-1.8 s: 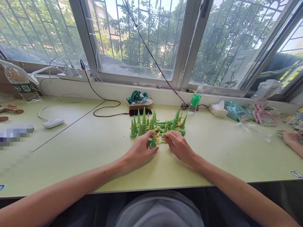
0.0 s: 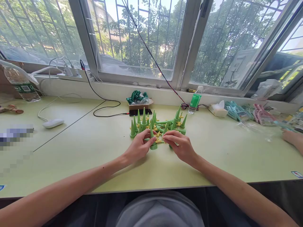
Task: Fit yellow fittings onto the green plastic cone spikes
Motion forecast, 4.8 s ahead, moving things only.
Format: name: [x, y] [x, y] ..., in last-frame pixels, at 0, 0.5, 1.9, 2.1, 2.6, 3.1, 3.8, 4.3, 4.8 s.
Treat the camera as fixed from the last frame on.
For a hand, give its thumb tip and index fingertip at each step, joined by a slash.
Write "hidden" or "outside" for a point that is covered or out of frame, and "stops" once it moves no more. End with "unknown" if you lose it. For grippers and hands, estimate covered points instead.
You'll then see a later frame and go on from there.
small yellow fitting: [162, 137] [162, 138] [161, 141] stops
left hand: [159, 136]/[158, 136] [158, 135]/[156, 136] [160, 138]/[157, 140] [159, 138]/[157, 140] [159, 138]/[158, 140] [159, 138]/[157, 139] [158, 138]/[157, 139] [158, 140]/[157, 141] [158, 142]/[157, 142]
right hand: [167, 140]/[161, 141] [167, 139]/[161, 139] [163, 144]/[160, 140] [163, 143]/[160, 142] [162, 146]/[161, 144] [162, 146]/[161, 142] [162, 146]/[161, 142] [163, 144]/[162, 147] [162, 145]/[164, 149]

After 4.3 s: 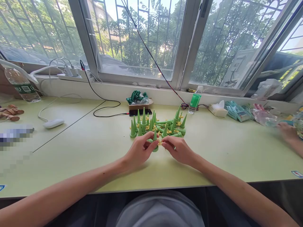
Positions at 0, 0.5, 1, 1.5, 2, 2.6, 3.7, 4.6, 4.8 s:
left hand: [158, 140]/[157, 141] [158, 142]/[157, 142] [158, 143]/[157, 143] [159, 143]/[157, 143] [159, 143]/[158, 144] [160, 144]/[159, 145] [160, 144]/[158, 147] [160, 146]/[160, 147] [158, 148]/[161, 147]
right hand: [163, 144]/[162, 147] [162, 145]/[164, 149] [162, 146]/[166, 152] [162, 146]/[163, 148] [162, 146]/[166, 152] stops

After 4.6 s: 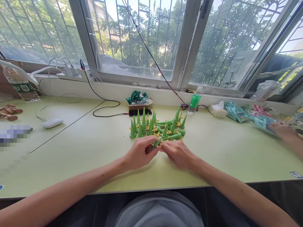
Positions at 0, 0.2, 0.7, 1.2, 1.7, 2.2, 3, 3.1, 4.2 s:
green plastic cone spike: [156, 144] [156, 145] [155, 141] [150, 130] [147, 128] [147, 129] [147, 129] [147, 129] hidden
green plastic cone spike: hidden hidden hidden [156, 142] [153, 142] [152, 143] [151, 150] [151, 148] [153, 146]
left hand: [160, 147]/[160, 148] [158, 149]/[161, 147] [157, 145]/[158, 143] [151, 136]/[151, 136] [149, 133]/[148, 133] [149, 132]/[148, 132] [149, 135]/[149, 131] [149, 134]/[148, 131] [152, 136]/[151, 137]
right hand: [163, 149]/[165, 154] [163, 149]/[165, 153] [163, 148]/[168, 152] [165, 142]/[170, 150] [163, 143]/[158, 143] [161, 145]/[160, 147] [162, 145]/[161, 149] [163, 145]/[162, 149] [162, 144]/[164, 146]

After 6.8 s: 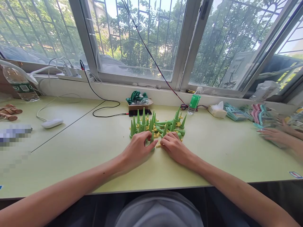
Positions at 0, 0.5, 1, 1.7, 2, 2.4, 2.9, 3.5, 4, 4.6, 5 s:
small yellow fitting: [159, 145] [160, 143] [160, 137] [159, 142] [158, 142] [159, 143] [159, 144] stops
left hand: [156, 140]/[150, 143] [158, 141]/[150, 145] [157, 139]/[150, 145] [157, 136]/[153, 143] [157, 137]/[154, 143] [157, 137]/[154, 144] [158, 137]/[155, 144] [157, 136]/[154, 142] [158, 141]/[153, 148] [156, 139]/[156, 144] [157, 139]/[157, 144]
right hand: [161, 145]/[163, 149] [161, 143]/[161, 146] [164, 140]/[160, 140] [161, 144]/[157, 146] [161, 145]/[157, 146] [161, 144]/[158, 146] [162, 144]/[158, 146] [158, 149]/[158, 144] [160, 148]/[161, 149] [160, 146]/[158, 143] [160, 148]/[158, 147]

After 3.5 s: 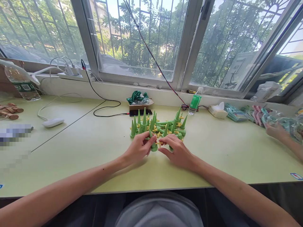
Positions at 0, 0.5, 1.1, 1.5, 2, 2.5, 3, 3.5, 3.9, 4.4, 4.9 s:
green plastic cone spike: [152, 141] [155, 143] [155, 144] [155, 145] [155, 145] [154, 143] [153, 143] [156, 146] [156, 145] [157, 145] [154, 143]
left hand: [157, 136]/[155, 142] [159, 141]/[154, 148] [157, 139]/[157, 144] [158, 139]/[157, 144] [157, 140]/[158, 144] [157, 138]/[157, 143] [157, 135]/[154, 142] [159, 142]/[159, 147] [159, 141]/[159, 145] [160, 146]/[161, 148] [159, 140]/[158, 143]
right hand: [159, 149]/[159, 144] [160, 148]/[161, 149] [161, 146]/[159, 143] [161, 148]/[158, 147] [160, 149]/[162, 152] [160, 148]/[160, 150] [160, 150]/[158, 149] [161, 149]/[164, 154] [162, 146]/[162, 151] [163, 145]/[161, 149] [161, 148]/[159, 146]

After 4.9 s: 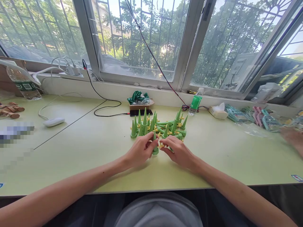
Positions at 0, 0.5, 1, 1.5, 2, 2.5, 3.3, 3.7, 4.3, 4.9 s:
green plastic cone spike: [155, 144] [156, 145] [156, 144] [155, 143] [156, 145] [157, 143] [156, 143] [157, 145] [161, 139] [160, 148]
small yellow fitting: [161, 146] [161, 147] [162, 147] [162, 147] [161, 148] [162, 144] [163, 142] [161, 147] [166, 142] [165, 142]
left hand: [159, 140]/[158, 143] [159, 143]/[159, 145] [159, 143]/[159, 146] [158, 138]/[156, 142] [159, 143]/[157, 148] [159, 143]/[159, 146] [159, 141]/[157, 144] [160, 144]/[157, 149] [158, 142]/[160, 139] [161, 143]/[153, 153]
right hand: [162, 149]/[160, 146] [162, 148]/[160, 150] [162, 148]/[162, 152] [162, 150]/[159, 149] [162, 149]/[162, 154] [163, 146]/[163, 149] [162, 145]/[160, 142] [162, 148]/[161, 151] [167, 140]/[165, 145] [167, 142]/[165, 146]

